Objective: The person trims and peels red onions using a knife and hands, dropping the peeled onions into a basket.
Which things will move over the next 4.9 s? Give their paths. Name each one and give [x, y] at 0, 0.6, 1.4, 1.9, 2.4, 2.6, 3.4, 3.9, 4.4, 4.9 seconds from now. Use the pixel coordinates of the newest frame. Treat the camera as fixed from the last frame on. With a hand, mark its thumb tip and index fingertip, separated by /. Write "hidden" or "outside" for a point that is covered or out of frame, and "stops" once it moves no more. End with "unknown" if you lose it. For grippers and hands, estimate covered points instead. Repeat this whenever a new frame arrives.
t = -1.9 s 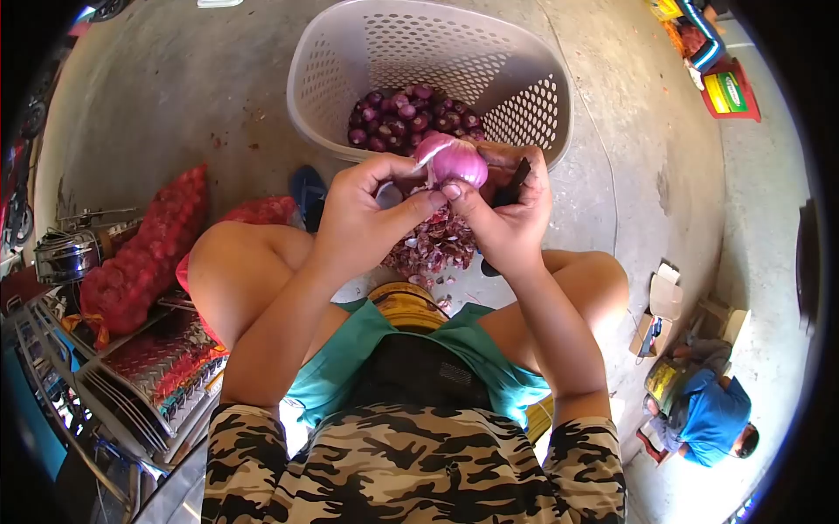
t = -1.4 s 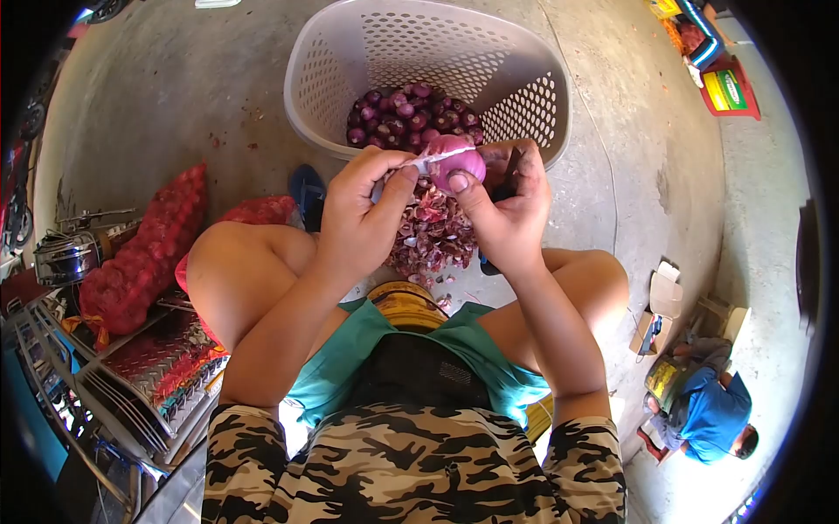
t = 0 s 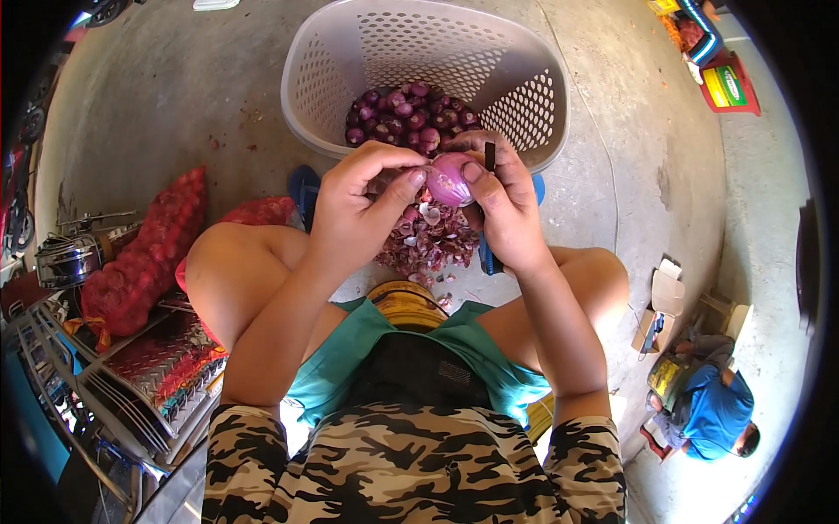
pale purple onion: [452, 179] [462, 164] [440, 179] [409, 152] [407, 156] [407, 155] [417, 132] hidden hidden hidden
blue-handled knife: [490, 160] [503, 150] [480, 154] [468, 179] [443, 192] [442, 194] [448, 182] [454, 183] [458, 172] [446, 183]
red mesh onion sack: [249, 215] [249, 215] [249, 215] [249, 215] [249, 215] [249, 215] [249, 215] [249, 215] [249, 215] [183, 288]
left hand: [419, 179]/[420, 161] [436, 219]/[438, 207] [431, 208]/[443, 149] [416, 182]/[398, 123] [410, 178]/[395, 131] [409, 174]/[394, 128] [388, 114]/[393, 113] [242, 200]/[250, 163] [241, 350]/[235, 346] [228, 310]/[206, 308]
right hand: [464, 170]/[453, 147] [475, 153]/[466, 137] [456, 155]/[448, 153] [433, 182]/[442, 165] [436, 211]/[445, 178] [436, 214]/[444, 185] [447, 208]/[456, 179] [472, 203]/[460, 177] [467, 195]/[472, 172] [467, 199]/[456, 178]

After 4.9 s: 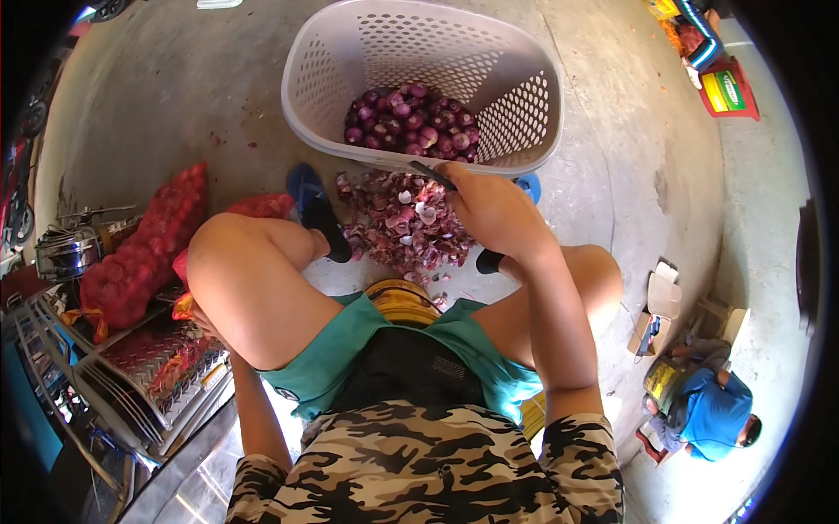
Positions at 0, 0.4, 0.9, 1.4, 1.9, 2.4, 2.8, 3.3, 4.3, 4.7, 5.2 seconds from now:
magenta red onion: hidden hidden hidden hidden hidden hidden hidden hidden [312, 223] [427, 167] [442, 184]
blue-handled knife: [439, 178] [436, 179] [437, 182] [437, 183] [439, 189] [438, 194] [433, 193] [434, 194] [446, 190] [476, 156] [473, 164]
red mesh onion sack: [182, 271] [182, 269] [181, 270] [154, 281] [158, 284] [161, 295] [166, 297] [163, 303] stops
left hand: [225, 303]/[204, 301] [218, 305]/[196, 301] [208, 302]/[193, 295] [114, 303]/[109, 303] [180, 311]/[175, 304] [197, 277]/[188, 272] [209, 279]/[198, 273] [206, 286]/[194, 279] [313, 262]/[332, 187] [427, 202]/[438, 136] [423, 207]/[422, 181]
right hand: [459, 194]/[448, 174] [456, 195]/[447, 176] [454, 196]/[449, 181] [454, 201]/[448, 181] [451, 205]/[447, 184] [447, 210]/[444, 188] [442, 210]/[438, 186] [440, 212]/[437, 187] [440, 205]/[441, 180] [447, 193]/[442, 147] [448, 206]/[466, 132]

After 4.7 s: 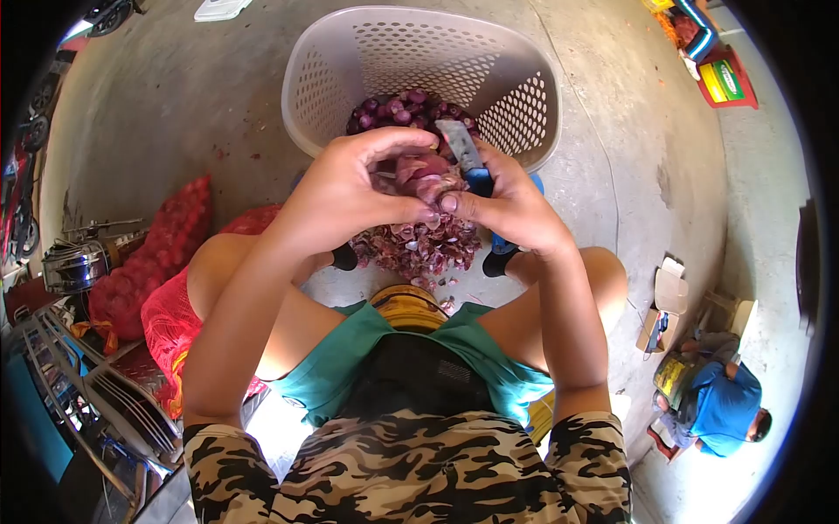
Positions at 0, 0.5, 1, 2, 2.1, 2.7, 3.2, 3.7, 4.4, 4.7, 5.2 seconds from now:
magenta red onion: [425, 177] [441, 192] [436, 193] [452, 182] [452, 181] [445, 179] [415, 159] [414, 163] stops
blue-handled knife: [472, 164] [471, 171] [460, 175] [475, 167] [479, 167] [480, 171] [485, 170] [447, 191] [442, 192] stops
left hand: [426, 212]/[434, 145] [423, 216]/[422, 189] [410, 207]/[400, 196] [423, 219]/[428, 183] [427, 206]/[432, 176] [414, 173]/[417, 164] [415, 180]/[412, 125] [410, 193]/[407, 131] [410, 201]/[402, 133] stops
right hand: [445, 202]/[439, 156] [447, 214]/[463, 140] [436, 226]/[437, 169] [448, 213]/[457, 152] [446, 214]/[454, 152] [436, 215]/[444, 146] [469, 183]/[472, 125] [435, 207]/[446, 146] [430, 212]/[436, 168] stops

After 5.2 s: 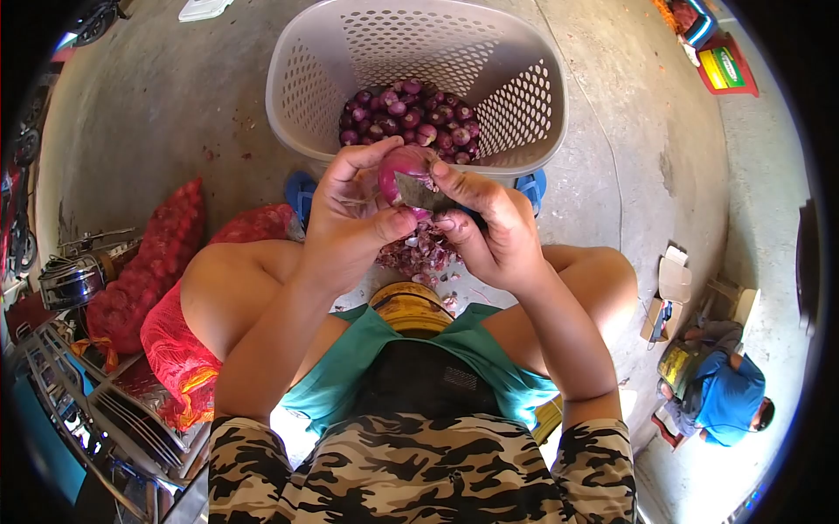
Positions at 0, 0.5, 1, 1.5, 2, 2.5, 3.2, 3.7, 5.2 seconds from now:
blue-handled knife: [440, 202] [435, 197] [435, 191] [436, 189] [437, 193] [432, 195] [429, 200] [440, 206] [462, 198]
left hand: [407, 222]/[397, 137] [419, 225]/[380, 149] [421, 222]/[374, 152] [398, 205]/[400, 132] [413, 230]/[392, 138] [420, 235]/[383, 178] [408, 240]/[384, 168] [414, 226]/[381, 160] [419, 229]/[392, 150]
right hand: [431, 225]/[432, 179] [428, 217]/[431, 178] [425, 214]/[432, 179] [431, 215]/[439, 178] [433, 220]/[444, 189] [427, 221]/[439, 198] [422, 230]/[442, 196] [436, 221]/[451, 197] [449, 226]/[455, 153]

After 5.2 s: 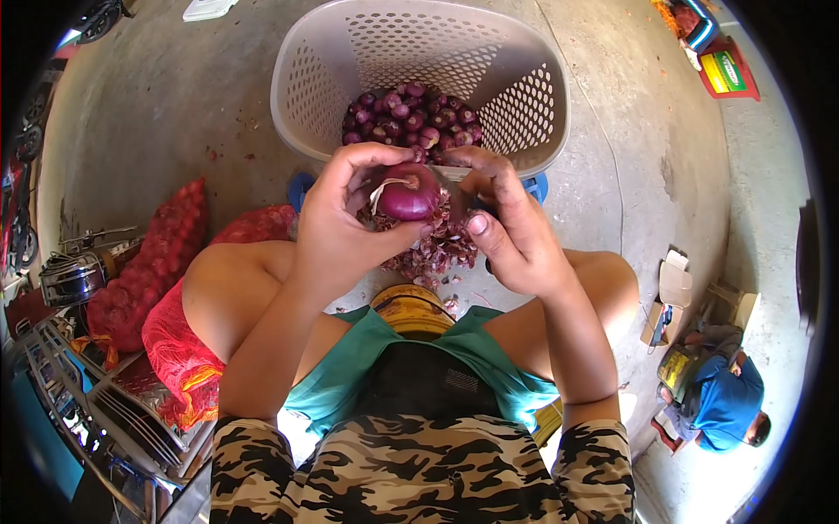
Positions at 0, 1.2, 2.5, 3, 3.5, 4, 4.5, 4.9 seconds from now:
magenta red onion: [408, 193] [419, 199] [420, 210] [422, 216] [415, 214] [413, 204] [419, 212] [413, 217]
blue-handled knife: [467, 200] [454, 219] [450, 218] [452, 218] [446, 216] stops
left hand: [424, 230]/[399, 152] [413, 246]/[393, 167] [393, 213]/[417, 169] [384, 197]/[434, 174] [371, 176]/[436, 184] [408, 214]/[420, 158] [391, 196]/[431, 176] [369, 175]/[425, 204]
right hand: [454, 228]/[460, 156] [444, 239]/[447, 175] [438, 241]/[447, 179] [442, 241]/[450, 181] [436, 234]/[443, 183] [437, 225]/[443, 160] [439, 227]/[441, 178] [438, 228]/[441, 195]

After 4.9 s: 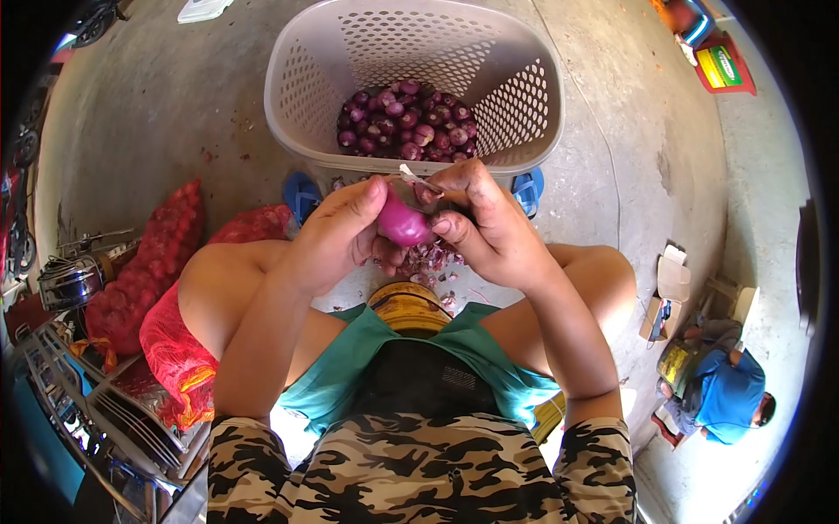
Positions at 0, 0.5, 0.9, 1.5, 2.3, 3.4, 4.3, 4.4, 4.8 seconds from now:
magenta red onion: [405, 212] [391, 198] [367, 157] [358, 147] [358, 144] [324, 122] [334, 126] stops
blue-handled knife: [439, 204] [452, 221] [447, 236] [443, 238] [459, 212] [448, 169] [455, 182] stops
left hand: [359, 171]/[417, 199] [357, 161]/[413, 165] [328, 142]/[371, 119] [316, 139]/[376, 134] [317, 139]/[368, 131] [290, 122]/[324, 109] [296, 125]/[333, 109] unknown
right hand: [430, 223]/[432, 190] [446, 253]/[448, 215] [456, 251]/[443, 207] [445, 255]/[445, 205] [470, 226]/[465, 202] [472, 187]/[477, 160] [492, 187]/[482, 180] [492, 186]/[481, 179] [488, 182]/[474, 169]

